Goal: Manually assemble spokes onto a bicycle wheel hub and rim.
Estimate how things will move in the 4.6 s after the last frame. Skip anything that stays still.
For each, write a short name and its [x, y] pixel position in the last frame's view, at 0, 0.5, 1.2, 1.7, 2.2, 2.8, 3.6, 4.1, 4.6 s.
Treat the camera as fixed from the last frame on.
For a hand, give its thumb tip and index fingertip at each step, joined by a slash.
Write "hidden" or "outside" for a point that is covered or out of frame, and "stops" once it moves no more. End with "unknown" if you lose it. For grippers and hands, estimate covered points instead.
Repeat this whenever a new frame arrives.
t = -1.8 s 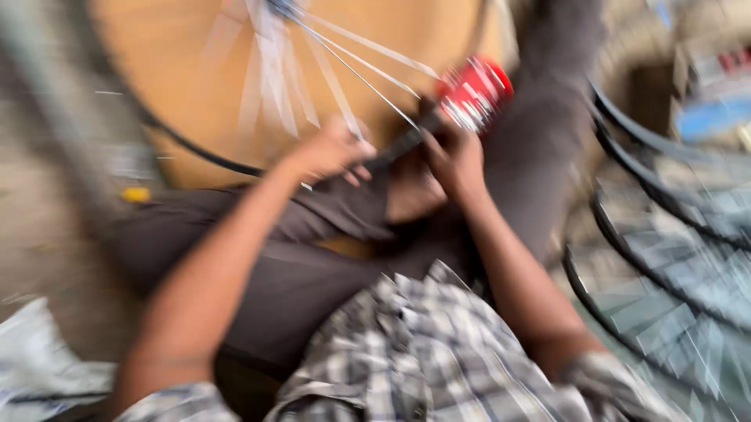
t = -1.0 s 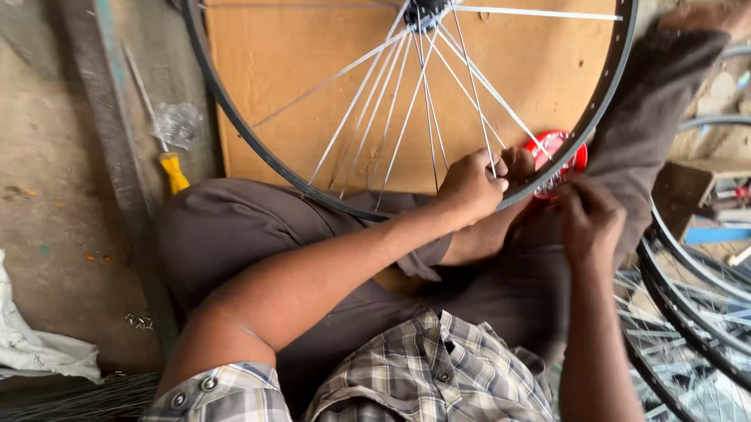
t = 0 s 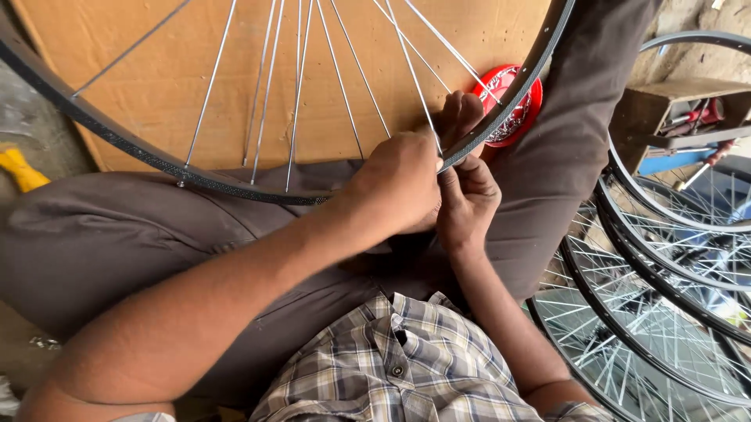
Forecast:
black-rimmed spoked bicycle wheel: [293, 64] [300, 39] [278, 54] [282, 70] [267, 63] [288, 1] outside outside outside
left hand: [436, 162]/[430, 144] [449, 155]/[428, 159] [446, 151]/[429, 151] [432, 145]/[424, 149] [444, 155]/[422, 166] [281, 188]/[299, 172] [358, 6]/[365, 19] [370, 16]/[376, 23] [365, 12]/[371, 7]
right hand: [444, 168]/[449, 160] [440, 171]/[445, 160] [453, 170]/[457, 164] [437, 173]/[436, 169] [446, 172]/[448, 168] [379, 180]/[381, 157] outside unknown

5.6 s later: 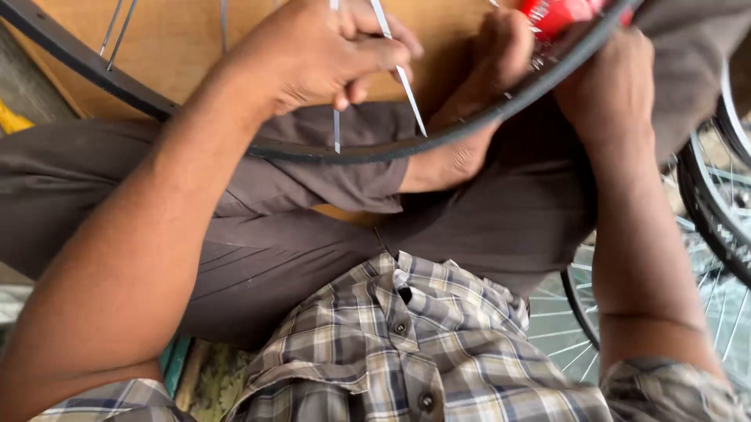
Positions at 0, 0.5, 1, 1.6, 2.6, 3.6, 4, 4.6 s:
black-rimmed spoked bicycle wheel: [317, 59] [337, 59] [297, 48] [283, 18] [288, 1] [280, 5] [282, 8] outside
left hand: [402, 49]/[403, 50] [425, 89]/[431, 89] [430, 75]/[431, 84] [429, 83]/[427, 91] [435, 95]/[433, 103] [435, 94]/[439, 102] [437, 100]/[443, 107] [445, 97]/[430, 111]
right hand: [552, 42]/[565, 54] [592, 61]/[587, 53] [453, 138]/[457, 127] [449, 126]/[468, 111] [445, 129]/[452, 121] [449, 124]/[455, 117] [448, 125]/[454, 114] [468, 115]/[477, 105]

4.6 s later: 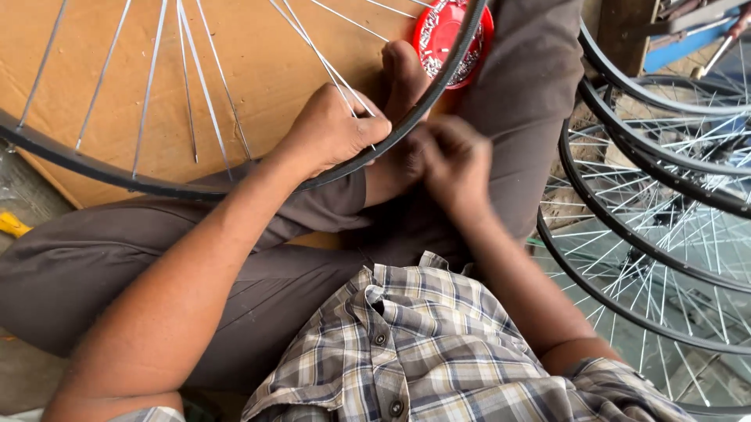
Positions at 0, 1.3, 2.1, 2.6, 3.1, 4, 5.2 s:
black-rimmed spoked bicycle wheel: [223, 70] [227, 87] [224, 86] [215, 90] [237, 75] [216, 81] [225, 54]
left hand: [389, 124]/[382, 139] [394, 119]/[394, 127] [395, 131]/[392, 143] [390, 126]/[383, 144] [351, 120]/[329, 115] [386, 72]/[383, 85] [414, 101]/[394, 105]
right hand: [417, 133]/[423, 123] [405, 144]/[407, 142] [400, 145]/[410, 139] [419, 162]/[420, 143] [424, 148]/[413, 151] [406, 124]/[414, 128] [406, 129]/[408, 121]

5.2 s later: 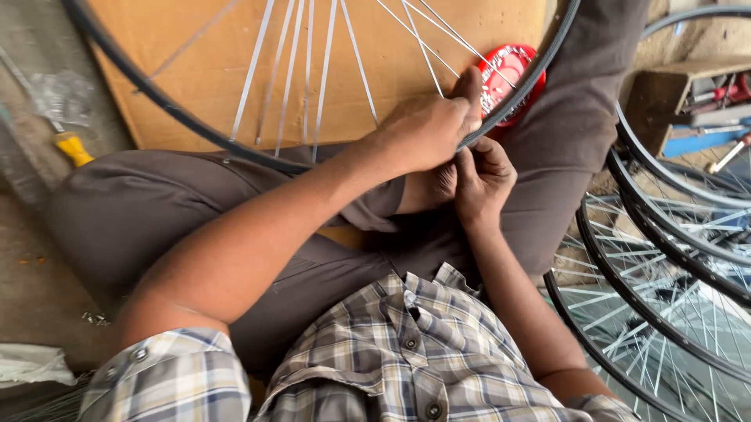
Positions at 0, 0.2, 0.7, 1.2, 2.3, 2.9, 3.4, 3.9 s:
black-rimmed spoked bicycle wheel: [323, 53] [336, 47] [332, 27] [328, 24] outside [327, 9] [319, 18] [327, 30]
left hand: [472, 122]/[451, 125] [468, 130]/[448, 132] [466, 131]/[452, 133] [475, 136]/[453, 132] [340, 35]/[339, 29] [356, 17]/[357, 1] [347, 18]/[349, 1] [353, 24]/[360, 14]
right hand: [459, 146]/[461, 140] [458, 149]/[462, 143] [460, 149]/[462, 143] [538, 117]/[547, 101] outside outside unknown

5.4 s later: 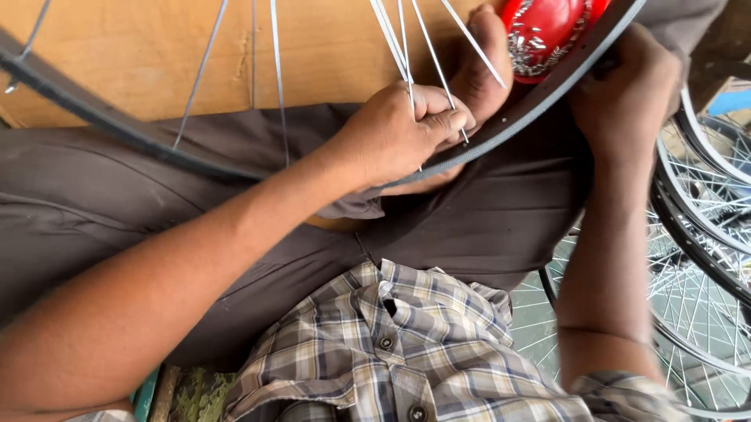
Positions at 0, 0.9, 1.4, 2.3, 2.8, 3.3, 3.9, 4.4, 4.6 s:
black-rimmed spoked bicycle wheel: [305, 70] [316, 61] [311, 59] [311, 57] [307, 51] [299, 33] [295, 31] [298, 36] [304, 31]
left hand: [468, 123]/[469, 135] [486, 134]/[470, 156] [485, 130]/[462, 154] [484, 131]/[474, 148] [493, 136]/[492, 145] [500, 127]/[476, 144] [496, 134]/[473, 145] [484, 145]/[466, 150] [496, 129]/[483, 146]
right hand: [579, 63]/[583, 56] [487, 170]/[499, 183] [486, 167]/[495, 181] [484, 160]/[490, 156] [493, 155]/[500, 147] [489, 151]/[500, 140] [550, 38]/[563, 19] [576, 86]/[582, 73] [560, 137]/[558, 127]

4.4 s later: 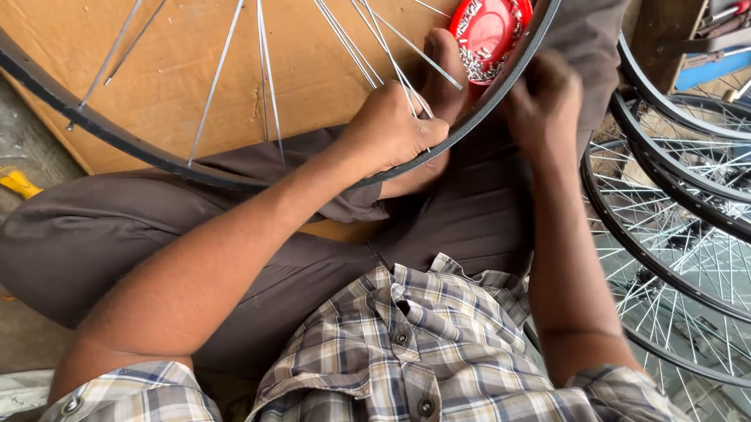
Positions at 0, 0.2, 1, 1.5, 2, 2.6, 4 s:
left hand: [436, 128]/[425, 137] [441, 112]/[437, 130] [435, 108]/[438, 127] [436, 112]/[440, 124] [434, 121]/[443, 122] [435, 117]/[439, 121] [434, 77]/[428, 82]
right hand: [509, 68]/[511, 57] [502, 110]/[497, 101] [450, 133]/[455, 128] [449, 132]/[452, 132] [447, 131]/[454, 132] [446, 137]/[455, 127] [449, 155]/[440, 147]

